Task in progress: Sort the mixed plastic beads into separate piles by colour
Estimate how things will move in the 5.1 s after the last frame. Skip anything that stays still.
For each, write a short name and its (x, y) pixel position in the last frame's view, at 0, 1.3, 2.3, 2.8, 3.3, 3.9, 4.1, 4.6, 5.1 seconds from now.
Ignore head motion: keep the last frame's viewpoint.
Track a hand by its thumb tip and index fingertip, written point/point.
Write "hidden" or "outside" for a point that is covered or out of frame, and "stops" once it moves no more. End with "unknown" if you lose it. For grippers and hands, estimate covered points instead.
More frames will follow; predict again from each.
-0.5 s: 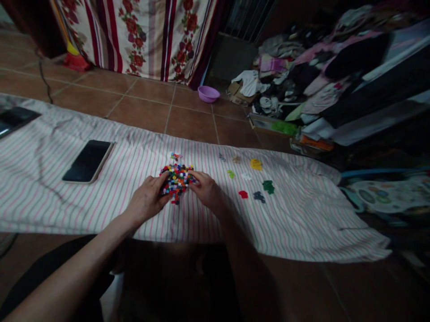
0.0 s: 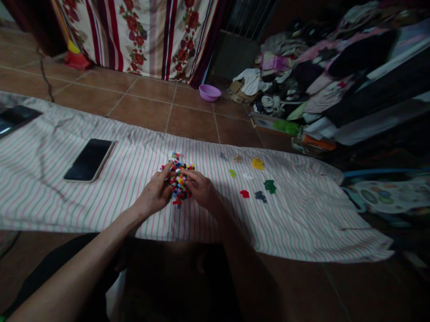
red beads: hidden (189, 191) (193, 189) (197, 186) (199, 188) (198, 186) (199, 187) stops
left hand: (169, 186)/(173, 162) (165, 193)/(171, 195) (157, 184)/(161, 185) (153, 183)/(158, 182) (152, 183)/(159, 183) (150, 191)/(158, 184) (151, 192)/(158, 188) (153, 195)/(159, 192) (155, 195)/(160, 194)
right hand: (186, 181)/(177, 172) (191, 195)/(189, 195) (192, 192)/(190, 189) (195, 189)/(193, 185) (197, 190)/(196, 185) stops

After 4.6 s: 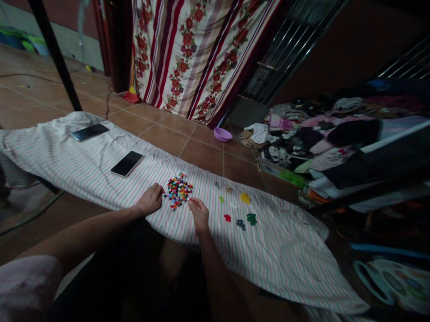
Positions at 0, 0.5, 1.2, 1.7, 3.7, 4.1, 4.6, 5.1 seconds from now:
red beads: (191, 201) (192, 202) (194, 201) (226, 217) hidden hidden hidden hidden
right hand: (190, 202)/(190, 200) (191, 202)/(192, 201) (190, 201)/(191, 201) (224, 221)/(224, 219) unknown

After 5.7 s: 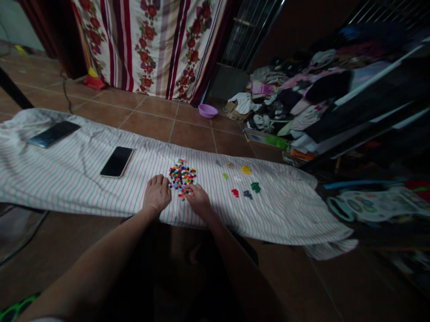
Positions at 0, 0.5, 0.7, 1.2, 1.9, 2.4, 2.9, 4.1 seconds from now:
red beads: hidden hidden hidden (184, 186) (190, 181) (198, 185) hidden (235, 193)
right hand: (188, 194)/(185, 188) (184, 190)/(179, 188) (186, 188)/(181, 188) (183, 189)/(180, 189) (190, 182)/(190, 180) (199, 184)/(200, 184) unknown

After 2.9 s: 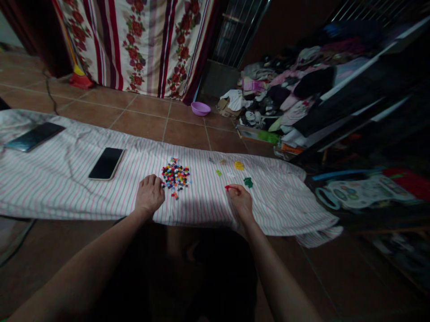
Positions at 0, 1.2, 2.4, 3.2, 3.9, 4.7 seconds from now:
red beads: hidden hidden (173, 193) (186, 188) (233, 191) (230, 193)

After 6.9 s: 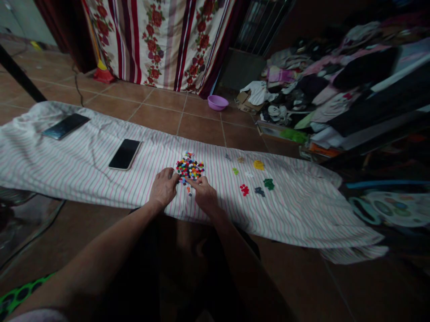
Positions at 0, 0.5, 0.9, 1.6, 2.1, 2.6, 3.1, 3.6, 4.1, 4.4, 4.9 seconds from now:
red beads: hidden hidden (182, 177) (186, 175) (209, 173) (231, 184) (251, 194) (248, 192) (243, 189) (244, 189) hidden
right hand: (197, 188)/(187, 179) (191, 183)/(185, 178) (181, 179)/(178, 178) (185, 176)/(183, 176) (209, 175)/(206, 172) unknown

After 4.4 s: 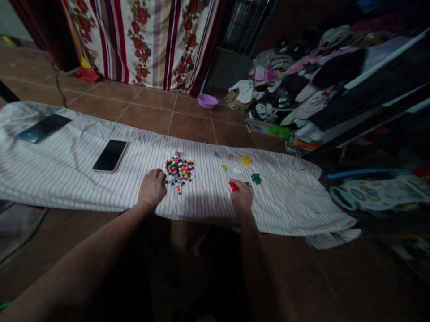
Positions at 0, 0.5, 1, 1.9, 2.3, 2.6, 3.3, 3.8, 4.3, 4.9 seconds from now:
red beads: hidden hidden hidden hidden hidden (174, 175) (185, 166) (221, 170) (240, 187) (237, 188)
right hand: (237, 192)/(230, 182) (218, 182)/(210, 176) (190, 179)/(184, 176) (178, 174)/(176, 174) (174, 176)/(173, 175) (173, 176)/(172, 175) (183, 169)/(181, 166) (220, 173)/(217, 169) (245, 188)/(243, 185) (237, 192)/(237, 189)

